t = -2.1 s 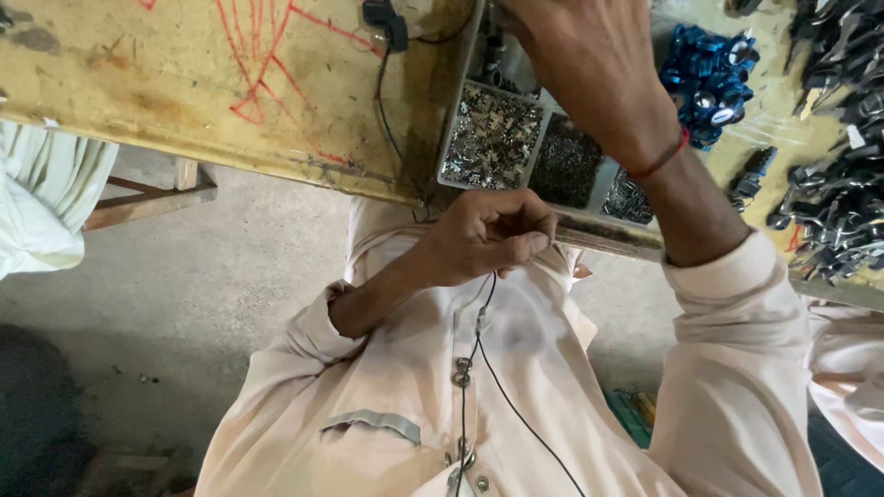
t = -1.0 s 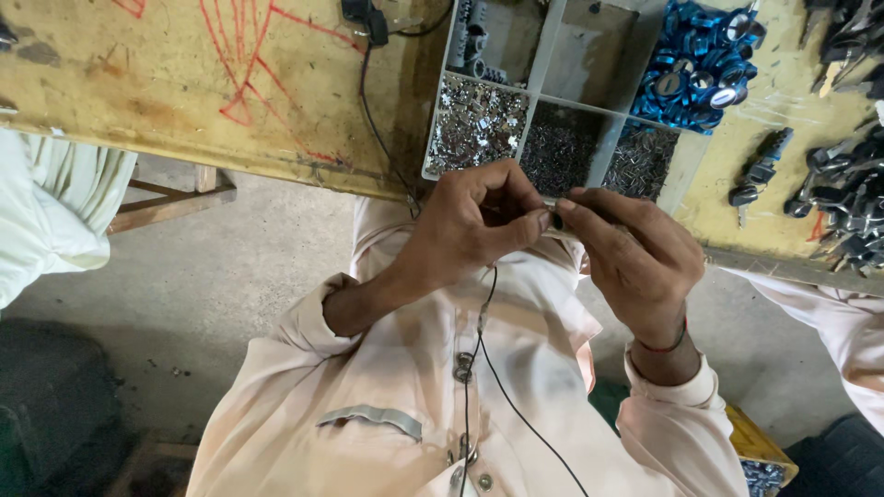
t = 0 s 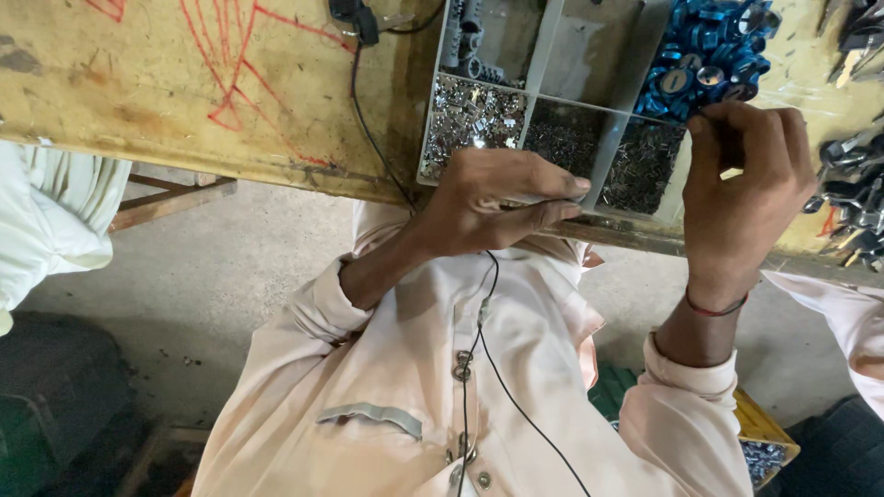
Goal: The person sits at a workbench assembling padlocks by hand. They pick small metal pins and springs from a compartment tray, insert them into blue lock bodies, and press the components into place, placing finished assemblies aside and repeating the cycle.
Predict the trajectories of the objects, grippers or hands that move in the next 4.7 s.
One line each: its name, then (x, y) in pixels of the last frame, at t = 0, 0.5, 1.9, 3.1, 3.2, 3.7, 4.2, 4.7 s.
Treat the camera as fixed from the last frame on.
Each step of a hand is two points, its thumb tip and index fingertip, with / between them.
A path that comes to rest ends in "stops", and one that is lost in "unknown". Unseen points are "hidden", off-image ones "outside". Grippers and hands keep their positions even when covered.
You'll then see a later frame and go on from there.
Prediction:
round blue lock cap: hidden (669, 179) (602, 202) (595, 227) (586, 213) (590, 220) (588, 232) (587, 243)
black keys with lock core: (770, 162) (770, 162) (770, 162) (770, 162) (770, 162) (795, 197) (624, 205) (592, 217)
left hand: (569, 210)/(574, 196) (554, 222)/(584, 200) (551, 231)/(579, 211) (578, 238)/(599, 207) (570, 224)/(592, 194) (573, 228)/(596, 200) (567, 234)/(592, 197) (578, 260)/(583, 224)
right hand: (700, 126)/(711, 132) (676, 177)/(684, 163) (605, 215)/(609, 188) (739, 188)/(762, 164) (756, 187)/(804, 162) (784, 212)/(819, 191) (626, 227)/(683, 230) (565, 264)/(619, 220)

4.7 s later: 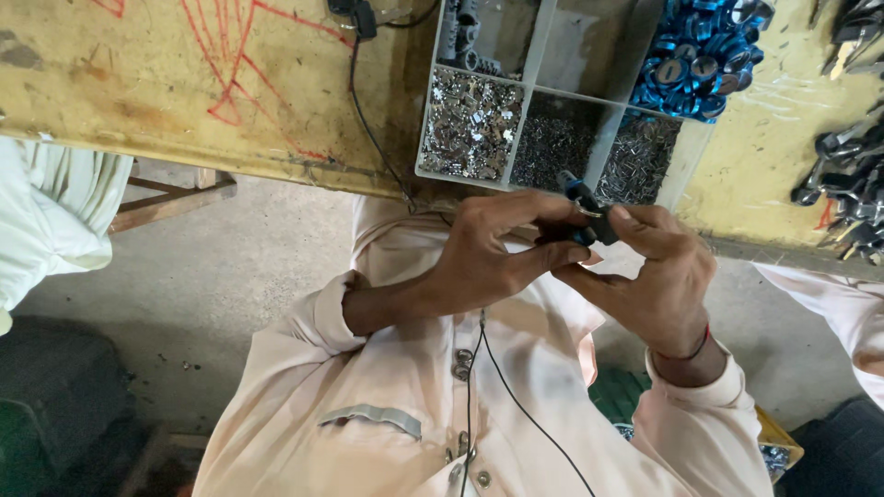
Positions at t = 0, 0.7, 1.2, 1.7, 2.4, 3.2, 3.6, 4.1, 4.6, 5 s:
small silver metal plate: hidden hidden hidden hidden (533, 185) hidden hidden (554, 179) (557, 193) (553, 187)
left hand: (576, 254)/(581, 218) (477, 156)/(481, 145) (477, 154)/(467, 149) (469, 166)/(475, 146) (518, 189)/(525, 173) (523, 217)/(532, 197) (532, 184)/(541, 170) (544, 184)/(550, 166) stops
right hand: (563, 260)/(617, 215) (561, 171)/(572, 159) (571, 160)/(577, 146) (567, 149)/(582, 136) (539, 194)/(550, 184) (547, 171)/(560, 161) (568, 169)/(576, 157) (580, 185)/(574, 180) (569, 191)/(571, 185) (566, 184)/(571, 174)

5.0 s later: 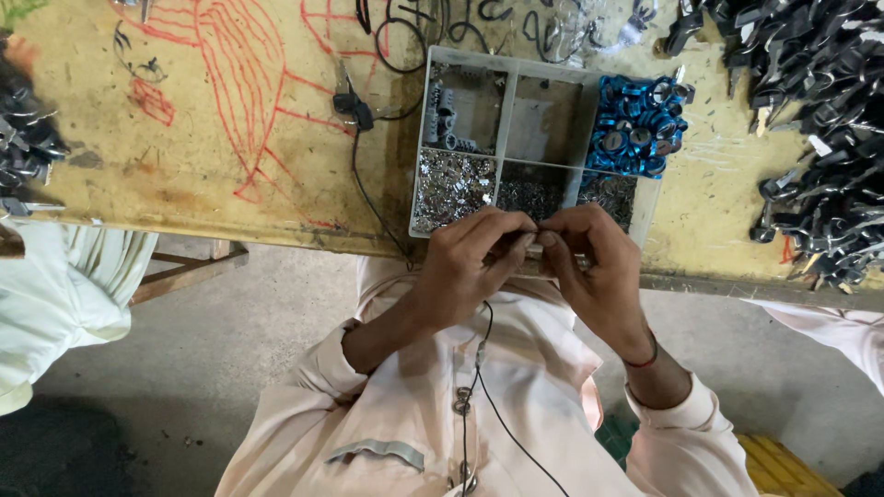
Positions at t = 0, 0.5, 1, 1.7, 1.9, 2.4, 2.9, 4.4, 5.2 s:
small silver metal plate: (534, 239) (529, 232) (529, 228) (533, 240) (534, 244) (538, 250) hidden (540, 259) hidden
left hand: (528, 244)/(528, 225) (521, 236)/(521, 220) (521, 237)/(519, 215) (529, 241)/(530, 224) (526, 248)/(525, 231) (527, 249)/(528, 235) (527, 252)/(528, 241) (530, 264)/(533, 253) (521, 258)/(526, 251)
right hand: (548, 236)/(551, 227) (541, 235)/(546, 225) (556, 233)/(551, 232) (551, 236)/(561, 223) (547, 239)/(554, 217) (556, 246)/(559, 232) (595, 236)/(604, 230) (554, 261)/(565, 255) (477, 121)/(477, 107)

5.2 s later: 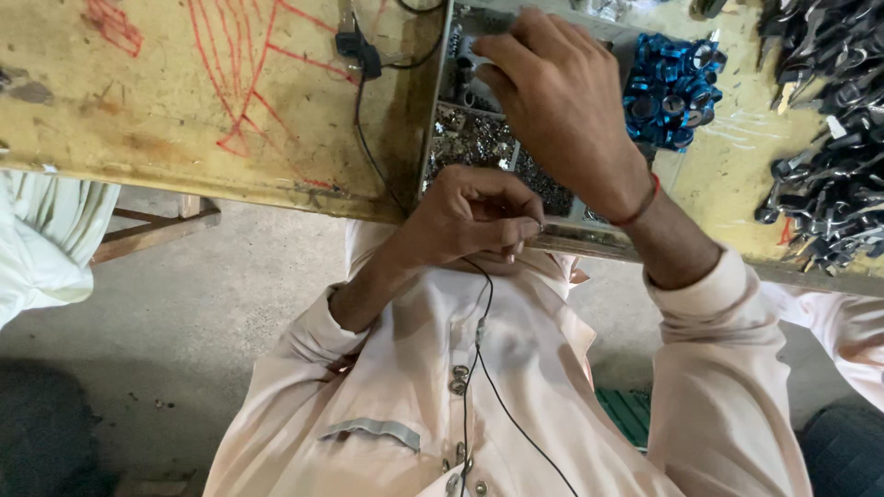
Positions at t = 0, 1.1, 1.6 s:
gray cylindrical lock core: hidden (545, 72) (552, 209)
right hand: (492, 77)/(494, 60) (520, 71)/(533, 56) (553, 217)/(551, 185)

